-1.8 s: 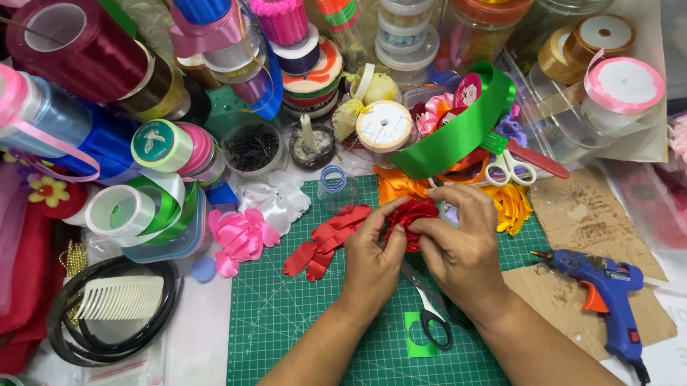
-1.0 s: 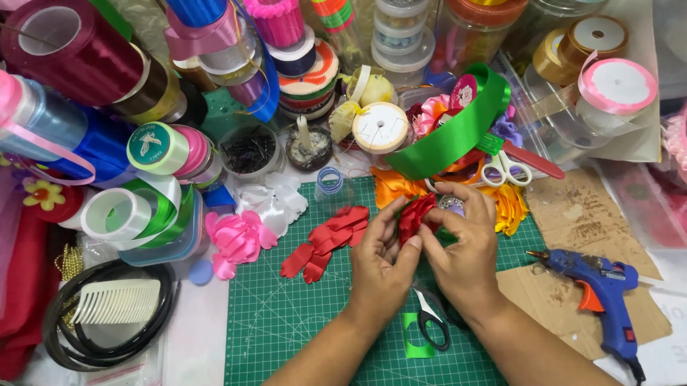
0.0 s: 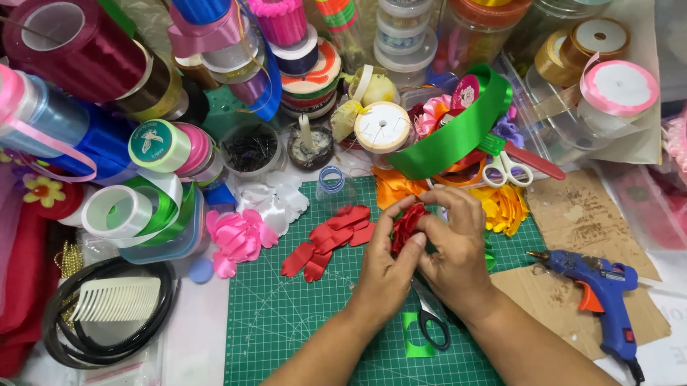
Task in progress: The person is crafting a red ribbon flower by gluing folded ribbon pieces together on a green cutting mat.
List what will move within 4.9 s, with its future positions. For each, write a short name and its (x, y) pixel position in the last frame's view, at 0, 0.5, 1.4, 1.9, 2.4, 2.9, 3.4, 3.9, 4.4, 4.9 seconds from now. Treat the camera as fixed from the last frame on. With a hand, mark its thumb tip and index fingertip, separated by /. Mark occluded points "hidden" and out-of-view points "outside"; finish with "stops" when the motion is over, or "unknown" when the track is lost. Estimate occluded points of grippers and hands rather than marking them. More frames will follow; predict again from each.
red ribbon flower: (409, 226) (412, 227) (401, 221) (402, 222) (404, 224) (397, 221) (387, 221) (390, 221) (403, 224) (413, 227)
left hand: (420, 235)/(415, 199) (405, 226)/(415, 192) (392, 219)/(399, 191) (384, 214)/(405, 196) (387, 214)/(408, 198) (360, 204)/(394, 188) (360, 203)/(386, 185) (350, 204)/(396, 194) (363, 209)/(402, 196) (386, 222)/(405, 202)
right hand: (408, 226)/(415, 227) (417, 229)/(424, 232) (408, 231)/(410, 232) (397, 237)/(396, 230) (401, 240)/(404, 233) (420, 226)/(427, 196) (400, 243)/(411, 206) (418, 233)/(414, 213) (401, 236)/(410, 219) (411, 228)/(419, 232)

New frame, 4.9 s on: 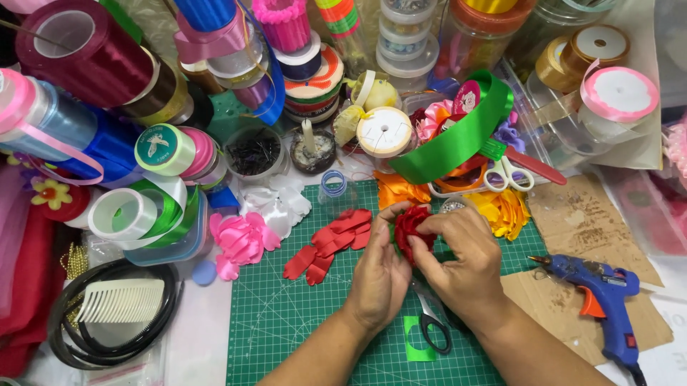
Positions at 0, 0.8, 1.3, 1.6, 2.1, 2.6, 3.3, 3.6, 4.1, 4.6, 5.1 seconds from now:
red ribbon flower: (413, 231) (414, 235) (398, 230) (398, 233) (403, 236) (416, 219) (412, 226) (412, 227) (411, 227) (402, 228) (405, 227)
left hand: (387, 225)/(406, 206) (388, 220)/(416, 208) (355, 208)/(407, 198) (368, 214)/(405, 203) (362, 215)/(411, 207) (414, 241)/(408, 208) (412, 231)/(409, 211) (424, 239)/(409, 209) (409, 230)/(404, 203) (404, 230)/(398, 201) (398, 233)/(404, 200)
right hand: (411, 232)/(419, 236) (408, 236)/(414, 227) (407, 239)/(413, 229) (408, 239)/(417, 222) (407, 239)/(412, 218) (418, 229)/(428, 209) (425, 226)/(427, 218) (430, 220)/(428, 215) (429, 221)/(433, 223) (422, 226)/(423, 229) (426, 224)/(427, 225)

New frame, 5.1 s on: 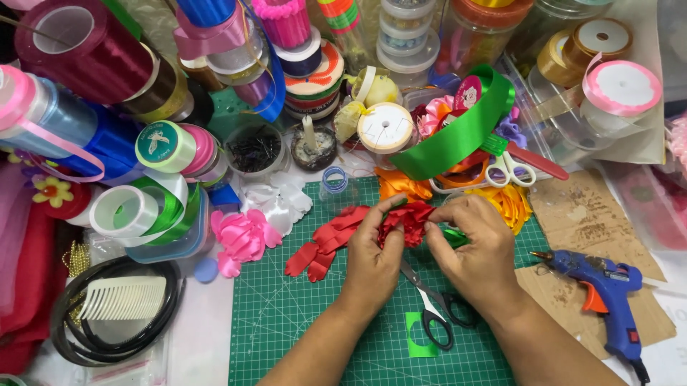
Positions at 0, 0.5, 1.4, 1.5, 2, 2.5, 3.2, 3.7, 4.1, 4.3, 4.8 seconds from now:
red ribbon flower: (407, 223) (411, 225) (421, 236) (422, 238) (416, 239) stops
left hand: (400, 229)/(406, 196) (403, 234)/(410, 198) (420, 235)/(424, 207) (431, 246)/(426, 210) (435, 243)/(422, 210) (430, 247)/(423, 211) (438, 247)/(422, 209) (442, 250)/(421, 214) (436, 250)/(420, 214) (433, 251)/(419, 215) (435, 254)/(414, 223)
right hand: (428, 220)/(429, 220) (621, 298)/(634, 291) (444, 242)/(446, 237) (443, 245)/(447, 239) (436, 251)/(436, 243) (444, 246)/(444, 239) (440, 246)/(443, 240) (441, 246)/(445, 242) (455, 259)/(455, 246) (519, 292)/(530, 289) (586, 313)/(630, 295)

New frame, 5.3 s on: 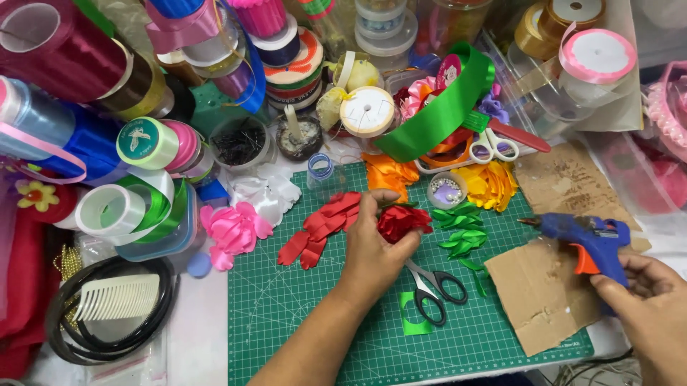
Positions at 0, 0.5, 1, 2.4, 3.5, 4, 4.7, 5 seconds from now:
blue hot glue gun: (593, 242) (543, 273) (506, 268) (498, 266) (526, 260) (655, 242) (638, 246) (638, 246)
right hand: (595, 275)/(607, 260) (537, 292)/(523, 292) (499, 291)/(497, 299) (491, 290)/(486, 266) (526, 283)/(513, 292) (656, 270)/(613, 225) (468, 249)/(476, 225) (429, 232)/(432, 206)

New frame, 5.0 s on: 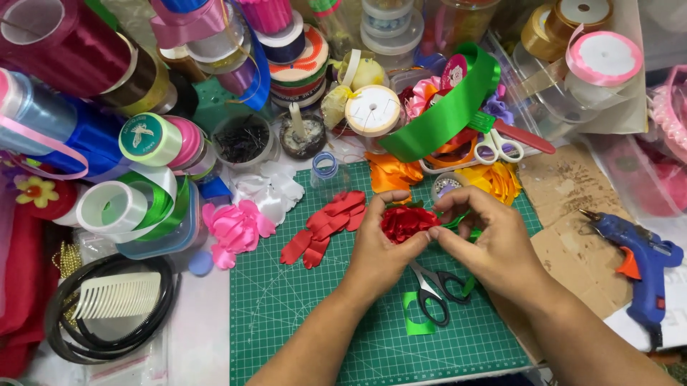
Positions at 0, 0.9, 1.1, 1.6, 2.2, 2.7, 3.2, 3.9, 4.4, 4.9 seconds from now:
red ribbon flower: (409, 224) (411, 225) (412, 225) (413, 225) (414, 225) (410, 224) (420, 227) (432, 218) (419, 215) (414, 212)
left hand: (435, 240)/(409, 196) (411, 222)/(411, 205) (408, 224)/(410, 205) (410, 232)/(413, 209) (414, 232)/(416, 208) (416, 226)/(418, 204) (417, 231)/(421, 207) (413, 222)/(423, 190) (413, 213)/(419, 186) (413, 217)/(410, 180)
right hand: (434, 233)/(437, 207) (428, 226)/(428, 210) (429, 225)/(430, 210) (432, 222)/(430, 209) (429, 220)/(428, 208) (427, 218)/(424, 199) (433, 216)/(427, 200) (446, 206)/(444, 184) (428, 198)/(425, 175) (419, 208)/(423, 181)

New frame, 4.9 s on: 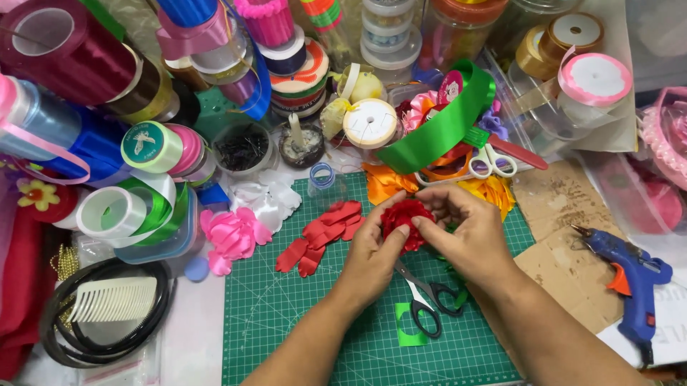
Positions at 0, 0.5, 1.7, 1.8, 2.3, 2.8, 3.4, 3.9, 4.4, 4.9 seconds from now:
left hand: (406, 229)/(404, 192) (398, 224)/(401, 193) (410, 229)/(397, 194) (406, 229)/(398, 195) (409, 231)/(389, 197) (406, 229)/(389, 202) (396, 219)/(396, 195) (380, 213)/(409, 196) (371, 209)/(410, 199) (366, 210)/(412, 206)
right hand: (412, 220)/(417, 194) (416, 223)/(417, 200) (410, 224)/(414, 194) (410, 224)/(414, 193) (415, 221)/(409, 201) (417, 219)/(410, 200) (423, 215)/(427, 200) (415, 215)/(422, 217) (407, 221)/(398, 223) (406, 225)/(393, 224)

